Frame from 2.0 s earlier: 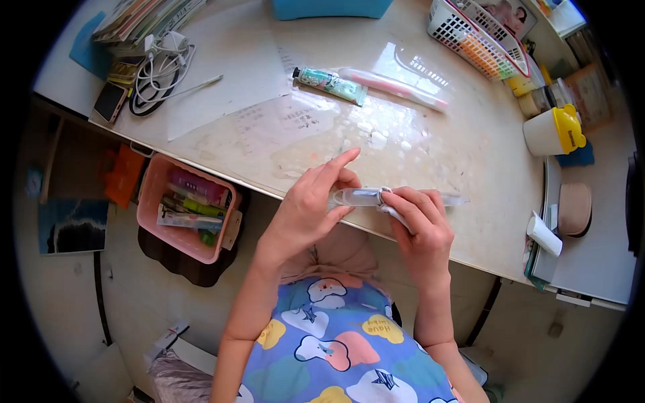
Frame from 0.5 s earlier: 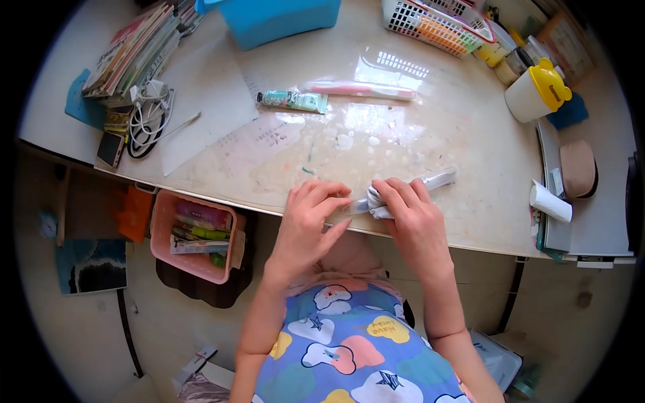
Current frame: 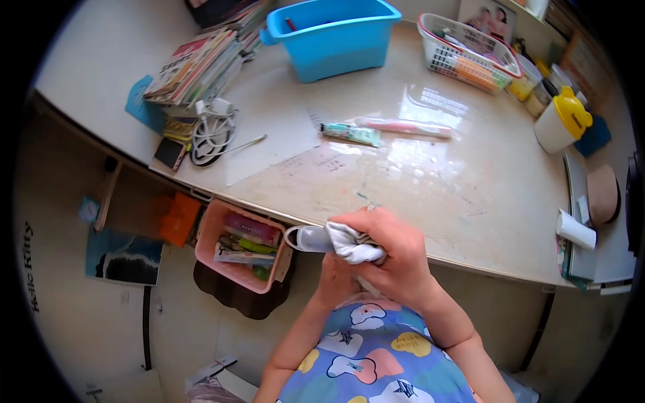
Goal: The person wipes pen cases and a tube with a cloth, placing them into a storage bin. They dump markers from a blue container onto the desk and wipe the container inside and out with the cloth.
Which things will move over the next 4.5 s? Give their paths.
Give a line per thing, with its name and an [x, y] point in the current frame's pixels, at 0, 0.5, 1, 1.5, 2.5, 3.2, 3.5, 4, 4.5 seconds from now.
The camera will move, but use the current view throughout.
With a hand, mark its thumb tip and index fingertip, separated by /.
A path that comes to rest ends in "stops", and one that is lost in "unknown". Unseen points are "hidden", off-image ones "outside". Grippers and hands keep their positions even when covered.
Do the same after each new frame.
clear pen case with dark pen: [322, 240] [322, 257] [319, 260] [310, 264] [312, 265] [308, 267] [298, 263] [299, 266] [285, 260]
white wiping cloth: [352, 245] [319, 246] [343, 224] [340, 227] [318, 228] [322, 247] [323, 275] [314, 275] [321, 268]
left hand: [351, 251]/[360, 223] [309, 252]/[312, 227] [309, 261]/[317, 234] [295, 255]/[318, 235] [305, 264]/[306, 243] [293, 262]/[311, 244] [285, 259]/[298, 235] [281, 256]/[293, 233] [272, 255]/[277, 237]
right hand: [348, 256]/[341, 219] [328, 255]/[314, 243] [334, 228]/[330, 214] [332, 228]/[333, 215] [318, 227]/[305, 213] [315, 248]/[307, 233] [319, 282]/[309, 270] [309, 282]/[298, 268] [308, 297]/[292, 288]

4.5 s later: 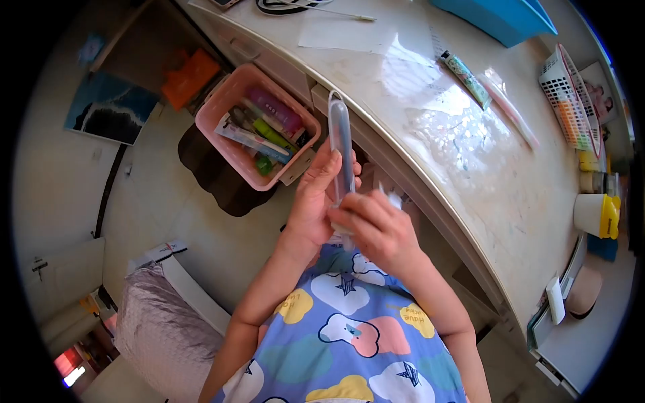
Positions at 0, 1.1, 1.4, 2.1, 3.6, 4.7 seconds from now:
clear pen case with dark pen: [343, 169] [329, 182] [339, 181] [346, 201] [310, 207] [309, 182]
white wiping cloth: [388, 201] [369, 247] [350, 253] [385, 176] [335, 205] [321, 209]
left hand: [333, 155]/[342, 136] [305, 153]/[333, 134] [322, 164]/[341, 150] [337, 189]/[348, 162] [296, 185]/[315, 176] [296, 161]/[295, 136]
right hand: [349, 229]/[340, 210] [362, 252]/[356, 236] [351, 262]/[337, 255] [379, 185]/[378, 164] [326, 211]/[324, 197] [331, 217]/[306, 204]

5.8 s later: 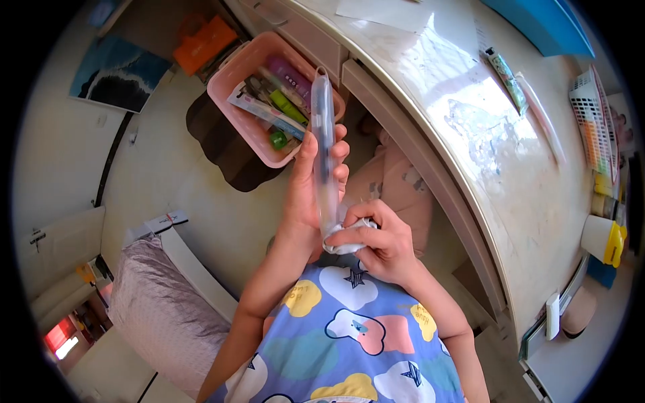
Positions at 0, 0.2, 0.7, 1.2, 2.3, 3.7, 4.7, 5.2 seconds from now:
clear pen case with dark pen: [324, 159] [330, 169] [344, 176] [346, 186] [310, 173] [262, 111] stops
white wiping cloth: [349, 238] [350, 216] [371, 172] [381, 172] [345, 179] [314, 151] [432, 165] [535, 221]
left hand: [298, 132]/[329, 122] [313, 144]/[346, 137] [324, 157]/[344, 133] [344, 165]/[347, 133] [306, 160]/[308, 141] [295, 120]/[273, 100] [405, 87]/[417, 60] [495, 84]/[504, 67]
right hand: [356, 241]/[331, 239] [354, 220]/[334, 212] [368, 176]/[364, 157] [380, 175]/[377, 163] [337, 183]/[335, 169] [317, 156]/[315, 136] [421, 170]/[427, 141] [536, 210]/[548, 198]

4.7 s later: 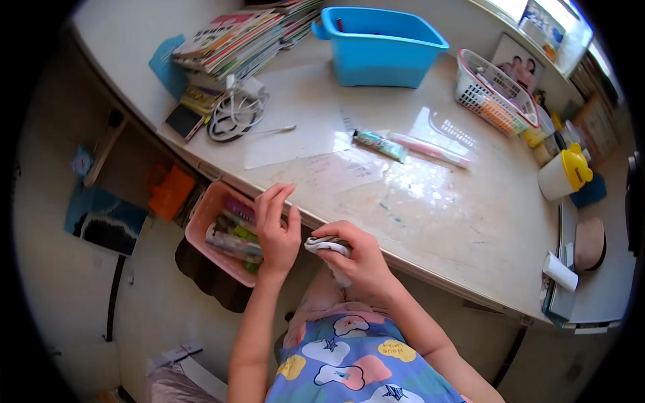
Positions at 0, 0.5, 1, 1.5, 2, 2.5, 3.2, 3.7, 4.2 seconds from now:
white wiping cloth: [329, 248] [437, 236] [475, 245] [456, 248] [461, 248] [443, 244] [458, 251] [462, 257] [461, 249]
mint green cream tube: [381, 145] [385, 147] [433, 232] [430, 233] [432, 233] [427, 240] [434, 232] stops
left hand: [293, 207]/[290, 188] [367, 156]/[369, 137] [410, 241]/[416, 219] [406, 241]/[410, 224] [412, 241]/[414, 222] [410, 246]/[413, 233] [412, 241]/[424, 223] [411, 241]/[422, 223] [407, 241]/[414, 223]
right hand: [324, 254]/[317, 235] [433, 228]/[436, 213] [474, 241]/[480, 226] [457, 250]/[459, 231] [458, 243]/[463, 233] [444, 247]/[449, 229] [455, 234]/[460, 221] [459, 248]/[462, 238] [426, 252]/[426, 237]

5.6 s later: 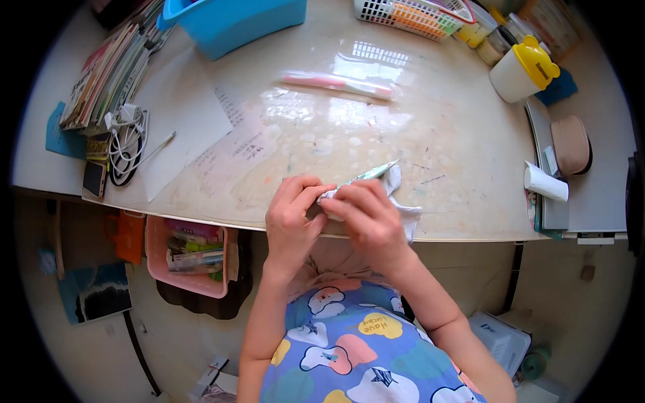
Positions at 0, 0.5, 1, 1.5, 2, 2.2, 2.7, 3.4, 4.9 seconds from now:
white wiping cloth: [397, 199] [395, 204] [392, 211] [369, 205] [359, 213] [373, 214] [405, 210] [395, 208] [402, 199]
right hand: [343, 215]/[331, 198] [395, 182]/[390, 166] [394, 182]/[386, 162] [357, 197]/[344, 184] [360, 204]/[342, 187] [377, 211]/[360, 198] [407, 188]/[401, 172] [387, 165]/[385, 155] [363, 207]/[349, 193]

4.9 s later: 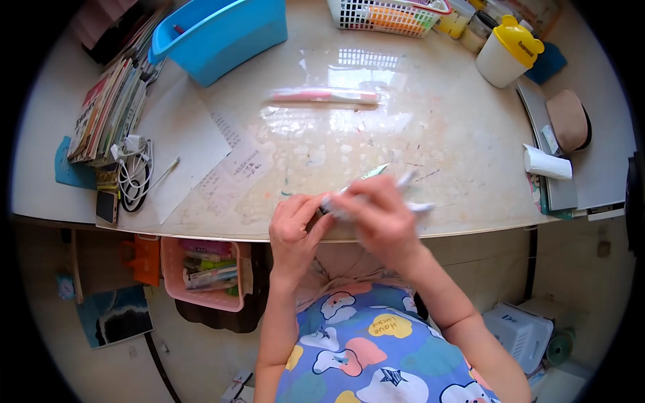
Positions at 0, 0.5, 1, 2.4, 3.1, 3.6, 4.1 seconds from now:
white wiping cloth: [393, 198] [413, 205] [420, 182] [428, 189] [413, 188] [261, 298] [225, 309]
mint green cream tube: [358, 183] [359, 198] [356, 197] [355, 200] [351, 208] [247, 281] [220, 300]
left hand: [333, 215]/[328, 196] [331, 214]/[326, 198] [337, 217]/[330, 193] [337, 221]/[328, 198] [333, 229]/[321, 209] [219, 279]/[235, 259] [206, 306]/[211, 287]
right hand: [357, 210]/[341, 199] [427, 165]/[424, 144] [394, 206]/[390, 191] [392, 196]/[385, 175] [404, 190]/[401, 172] [270, 292]/[242, 294] [226, 302]/[210, 303]

